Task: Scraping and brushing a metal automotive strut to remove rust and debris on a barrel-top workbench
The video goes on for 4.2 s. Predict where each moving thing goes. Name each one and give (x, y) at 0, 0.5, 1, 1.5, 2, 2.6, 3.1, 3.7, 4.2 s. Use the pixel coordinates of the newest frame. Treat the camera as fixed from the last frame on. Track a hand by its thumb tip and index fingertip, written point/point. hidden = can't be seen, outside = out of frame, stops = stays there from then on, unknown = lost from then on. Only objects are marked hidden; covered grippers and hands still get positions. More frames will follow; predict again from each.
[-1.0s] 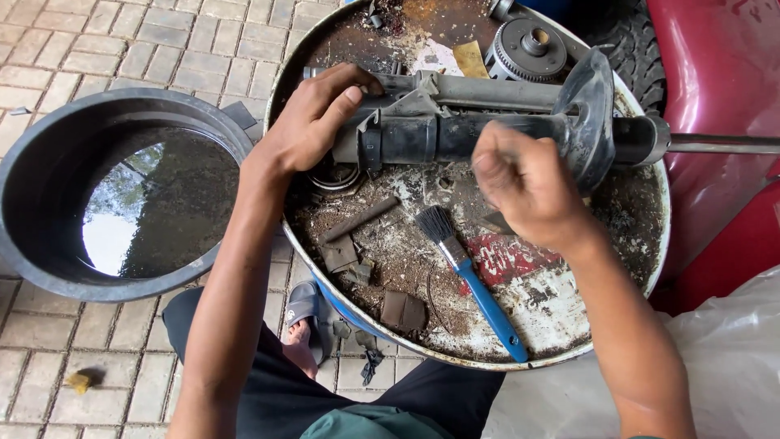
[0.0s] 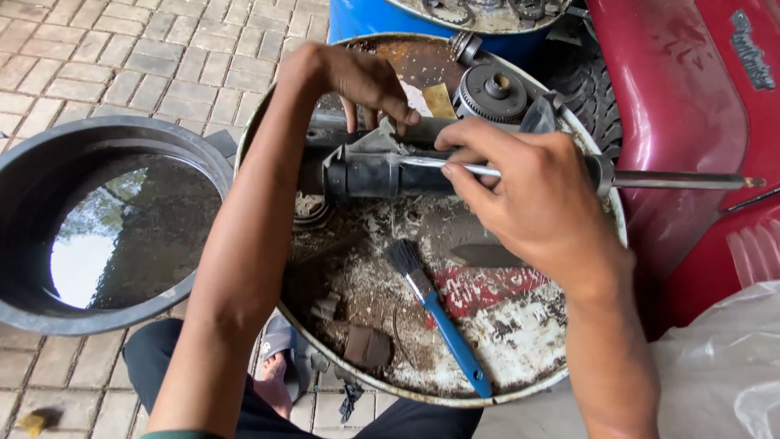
white toothbrush: (448, 165) (425, 182) (426, 212) (444, 188) (447, 194) (408, 218) (434, 208) (385, 229) (428, 203)
black metal automotive strut: (487, 174) (480, 173) (476, 172) (471, 165) stops
left hand: (415, 126)/(403, 131) (405, 134)/(406, 131) (411, 134)/(400, 139) (407, 128)/(391, 134) (409, 132)/(389, 138) (411, 136)/(401, 155) (407, 131)/(404, 150) stops
right hand: (443, 176)/(437, 149) (426, 190)/(428, 187) (420, 201)/(442, 226) (429, 178)/(433, 188) (428, 184)/(429, 197) (403, 204)/(408, 216) (425, 193)/(427, 209) (392, 207)/(388, 220) (411, 190)/(412, 208)

